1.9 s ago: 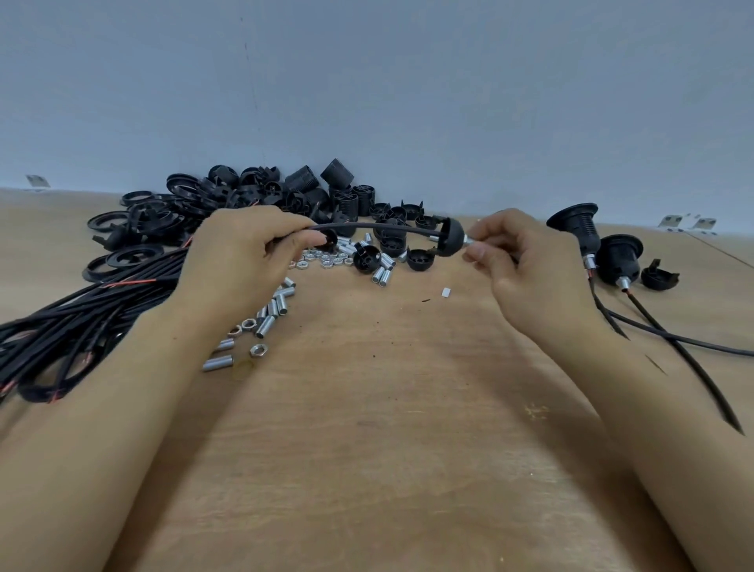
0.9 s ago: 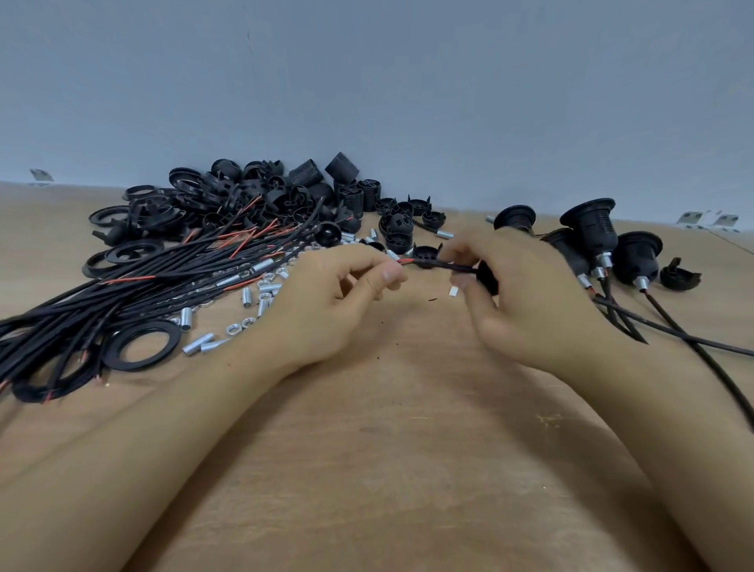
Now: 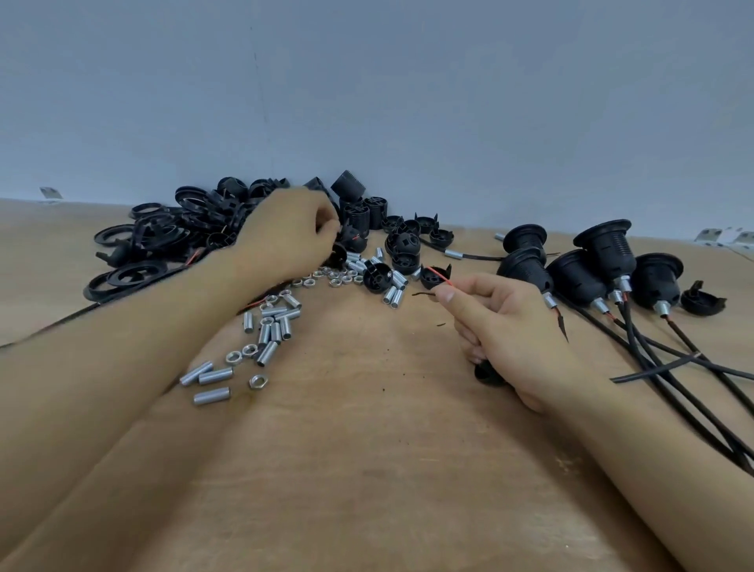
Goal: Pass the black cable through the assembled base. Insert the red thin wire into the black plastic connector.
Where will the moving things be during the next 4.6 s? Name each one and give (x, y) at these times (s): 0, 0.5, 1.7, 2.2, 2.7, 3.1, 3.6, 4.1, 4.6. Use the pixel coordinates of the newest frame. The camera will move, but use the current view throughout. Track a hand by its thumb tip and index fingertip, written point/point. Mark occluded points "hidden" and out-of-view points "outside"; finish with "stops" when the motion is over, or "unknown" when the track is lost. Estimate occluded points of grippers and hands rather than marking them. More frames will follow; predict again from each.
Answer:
black cable with red and black wires: (443, 280) (443, 277) (481, 298) (484, 297) (481, 308) (480, 321) (480, 327) (481, 332) (443, 307)
black base cap with metal stem: (488, 373) (489, 370) hidden (478, 364) (474, 369) (471, 373) (468, 378) (477, 382) (486, 385)
black threaded socket shell: (348, 186) (356, 177) (380, 306) (392, 311) (400, 315) (402, 319) (399, 317) (401, 324) (404, 318)
left hand: (333, 218)/(335, 221) (360, 183)/(342, 179) (396, 264)/(404, 315) (404, 265)/(415, 320) (404, 270)/(401, 315) (406, 273)/(404, 322) (406, 282)/(408, 321) (402, 289)/(409, 336) (408, 281)/(417, 330)
right hand: (439, 287)/(432, 298) (442, 284)/(433, 300) (435, 285)/(430, 297) (439, 283)/(439, 305) (433, 290)/(436, 297) (425, 303)/(432, 314) (428, 300)/(442, 317) (426, 312)/(439, 322) (445, 282)/(433, 310)

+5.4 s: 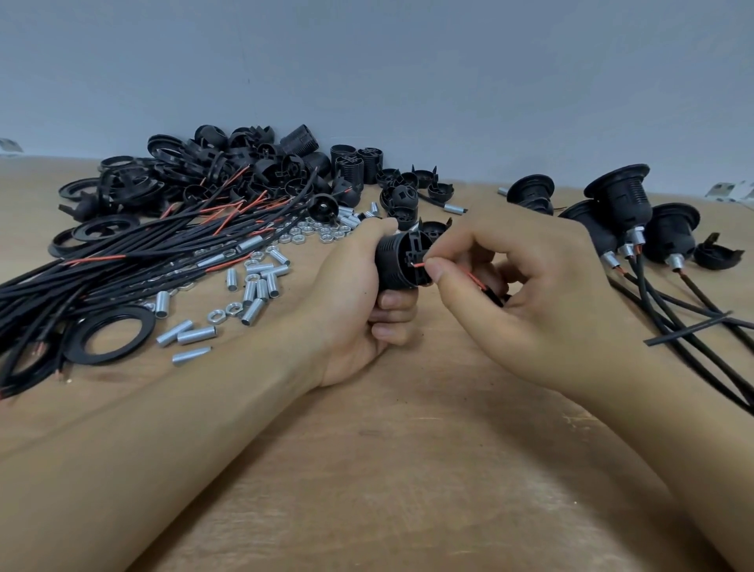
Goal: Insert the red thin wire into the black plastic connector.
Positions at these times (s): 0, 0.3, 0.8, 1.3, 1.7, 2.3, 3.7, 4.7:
black cable with red and black wires: (489, 294) (502, 300) (477, 306) (462, 312) (473, 312) (450, 240) (416, 291) (433, 256)
black base cap with metal stem: hidden hidden hidden (486, 333) (498, 337) (480, 245) (462, 289) (486, 266)
black threaded socket shell: (403, 261) (410, 270) (406, 270) (408, 265) (408, 265) (371, 237) (393, 246) (401, 246)
left hand: (400, 223)/(418, 258) (403, 223)/(411, 266) (380, 237)/(396, 273) (396, 211)/(395, 265) (395, 211)/(397, 268) (342, 178)/(351, 239) (372, 179)/(378, 262) (373, 183)/(399, 250)
right hand: (439, 263)/(438, 277) (440, 272)/(444, 283) (422, 272)/(435, 285) (480, 207)/(452, 247) (490, 385)/(463, 336) (445, 286)/(454, 214) (421, 278)/(421, 303) (441, 236)/(431, 230)

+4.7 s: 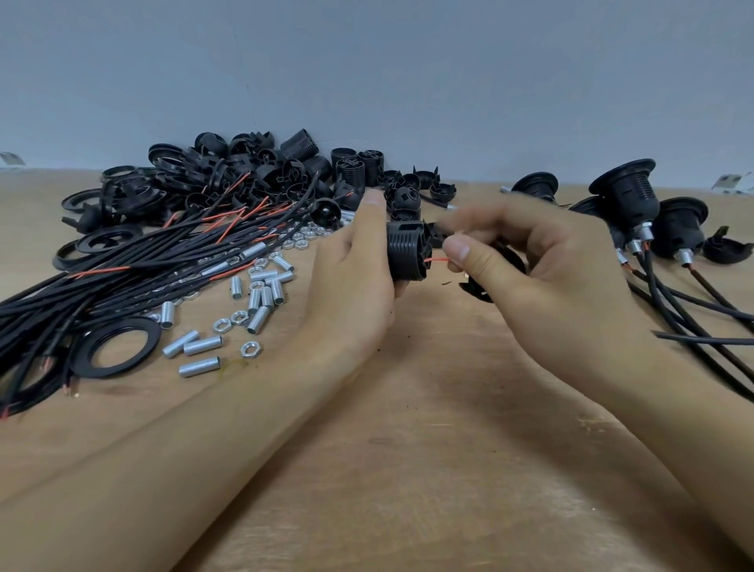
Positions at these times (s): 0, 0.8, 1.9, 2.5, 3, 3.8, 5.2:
black cable with red and black wires: (439, 259) (437, 250) (435, 257) (443, 266) (436, 270) (422, 277) (424, 262)
black base cap with metal stem: (495, 269) (501, 256) (507, 260) (505, 257) (504, 259) (492, 276) (501, 265)
black threaded socket shell: (406, 250) (400, 240) (396, 243) (400, 254) (394, 252) (398, 271) (399, 271)
left hand: (376, 188)/(405, 254) (362, 183)/(409, 246) (357, 183)/(416, 245) (368, 184)/(406, 250) (361, 187)/(399, 252) (380, 226)/(399, 296) (388, 242)/(406, 271)
right hand: (447, 239)/(437, 234) (444, 233)/(439, 248) (438, 235)/(440, 251) (450, 223)/(447, 244) (437, 238)/(437, 254) (424, 252)/(426, 259) (432, 262)/(419, 264)

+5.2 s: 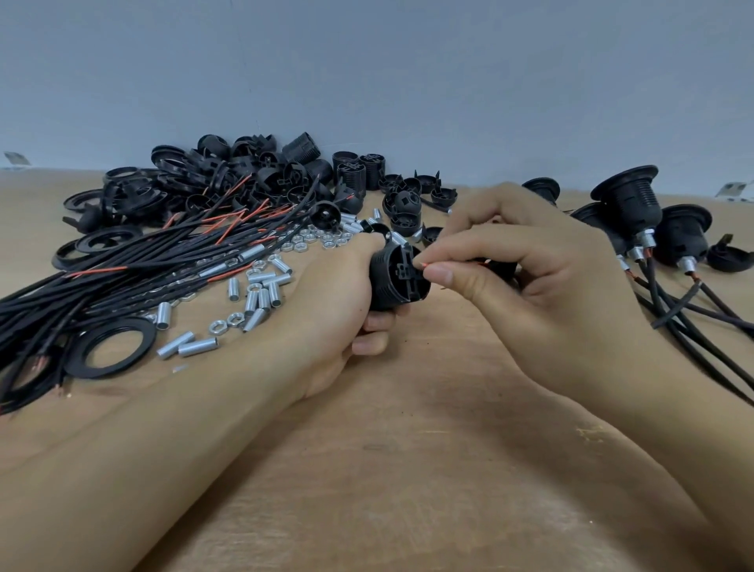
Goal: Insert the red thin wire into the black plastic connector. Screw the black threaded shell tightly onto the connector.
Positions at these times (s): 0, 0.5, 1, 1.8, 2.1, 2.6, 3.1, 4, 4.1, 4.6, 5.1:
black cable with red and black wires: (422, 265) (417, 272) (447, 276) (458, 279) (453, 279) (442, 279) (433, 273) (425, 294) (428, 301) (692, 334) (689, 305)
black base cap with metal stem: (500, 270) (493, 273) (477, 285) (476, 290) (472, 285) (454, 283) (456, 277) (453, 291) stops
black threaded socket shell: (397, 275) (397, 278) (400, 287) (398, 289) (397, 287) (393, 284) (395, 277) (401, 280) (414, 281) stops
left hand: (387, 245)/(404, 274) (380, 239)/(391, 276) (374, 256)/(388, 282) (375, 259)/(387, 283) (368, 261)/(386, 280) (363, 252)/(396, 284) (354, 239)/(364, 273) (363, 200)/(375, 262) (373, 205)/(387, 268) stops
right hand: (430, 265)/(416, 268) (435, 265)/(421, 268) (424, 282)/(426, 291) (421, 286)/(420, 291) (416, 283)/(420, 281) (410, 293)/(398, 270) (411, 317)/(425, 236) (413, 312)/(398, 220) (414, 316)/(394, 223) (399, 333)/(392, 221) (400, 341)/(401, 227)

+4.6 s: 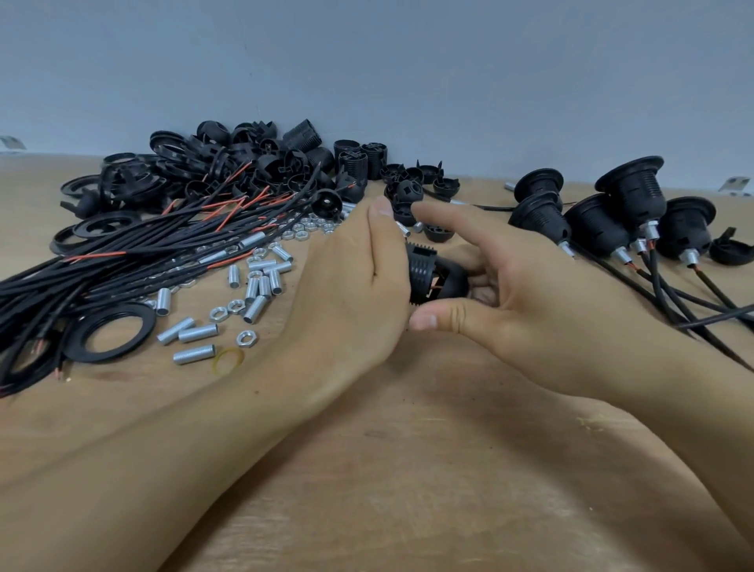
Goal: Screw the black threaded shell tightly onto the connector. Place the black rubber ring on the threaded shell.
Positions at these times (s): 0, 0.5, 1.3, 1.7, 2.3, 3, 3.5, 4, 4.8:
black cable with red and black wires: (697, 322) (698, 296) (672, 298) (681, 303) (717, 280) (688, 314) (700, 313) (726, 308) (743, 307)
black base cap with metal stem: (451, 280) (453, 280) (440, 279) (435, 291) (462, 243) (436, 284) (441, 276) (463, 252) (471, 240)
black threaded socket shell: (421, 272) (419, 275) (407, 280) (404, 289) (414, 242) (396, 285) (400, 276) (423, 249) (430, 238)
black ring: hidden hidden hidden hidden hidden hidden (188, 170) (355, 265) (397, 246)
left hand: (379, 198)/(394, 250) (377, 196)/(393, 254) (380, 190)/(386, 279) (389, 192)/(396, 291) (366, 175)/(367, 252) (172, 232)/(147, 222) (180, 188)/(176, 160) (391, 289)/(372, 256) (390, 218)/(413, 214)
right hand: (402, 320)/(396, 208) (403, 328)/(405, 214) (415, 318)/(416, 240) (409, 335)/(410, 260) (427, 271)/(431, 227) (415, 309)/(405, 262) (417, 299)/(410, 251) (434, 270)/(438, 233) (443, 272)/(443, 208)

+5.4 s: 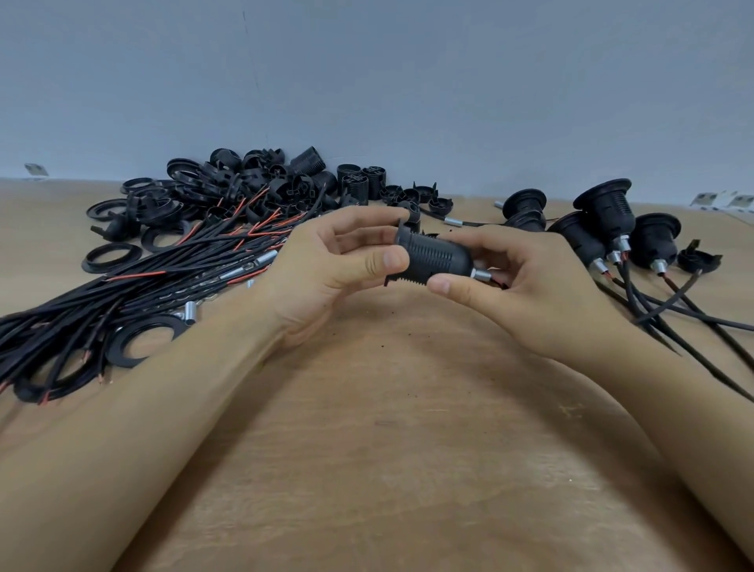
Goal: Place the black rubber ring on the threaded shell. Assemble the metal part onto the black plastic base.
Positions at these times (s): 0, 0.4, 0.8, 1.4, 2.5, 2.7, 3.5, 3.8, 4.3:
black cable with red and black wires: (672, 302) (677, 302) (684, 303) (644, 326) (661, 330) stops
black base cap with metal stem: (458, 262) (459, 264) (472, 253) (636, 201) (568, 240) stops
black threaded socket shell: (425, 256) (427, 260) (441, 247) (633, 179) (558, 224) stops
black ring: (397, 251) (402, 260) (419, 242) (636, 161) (549, 213) stops
threaded metal tube: hidden hidden hidden hidden (399, 266) (429, 276) (427, 256) (426, 257) (428, 249)
left hand: (416, 276)/(405, 224) (318, 159)/(381, 194) (250, 142)/(341, 176) (359, 218)/(368, 235) (333, 259)/(352, 232) (340, 265)/(355, 251) (411, 263)/(407, 242) (409, 258)/(410, 244) (389, 274)/(412, 219)
right hand: (430, 280)/(431, 246) (435, 278)/(432, 249) (447, 263)/(443, 228) (617, 216)/(628, 168) (401, 282)/(393, 264) (425, 281)/(412, 268) (432, 267)/(436, 262) (435, 265)/(434, 254) (440, 246)/(436, 254)

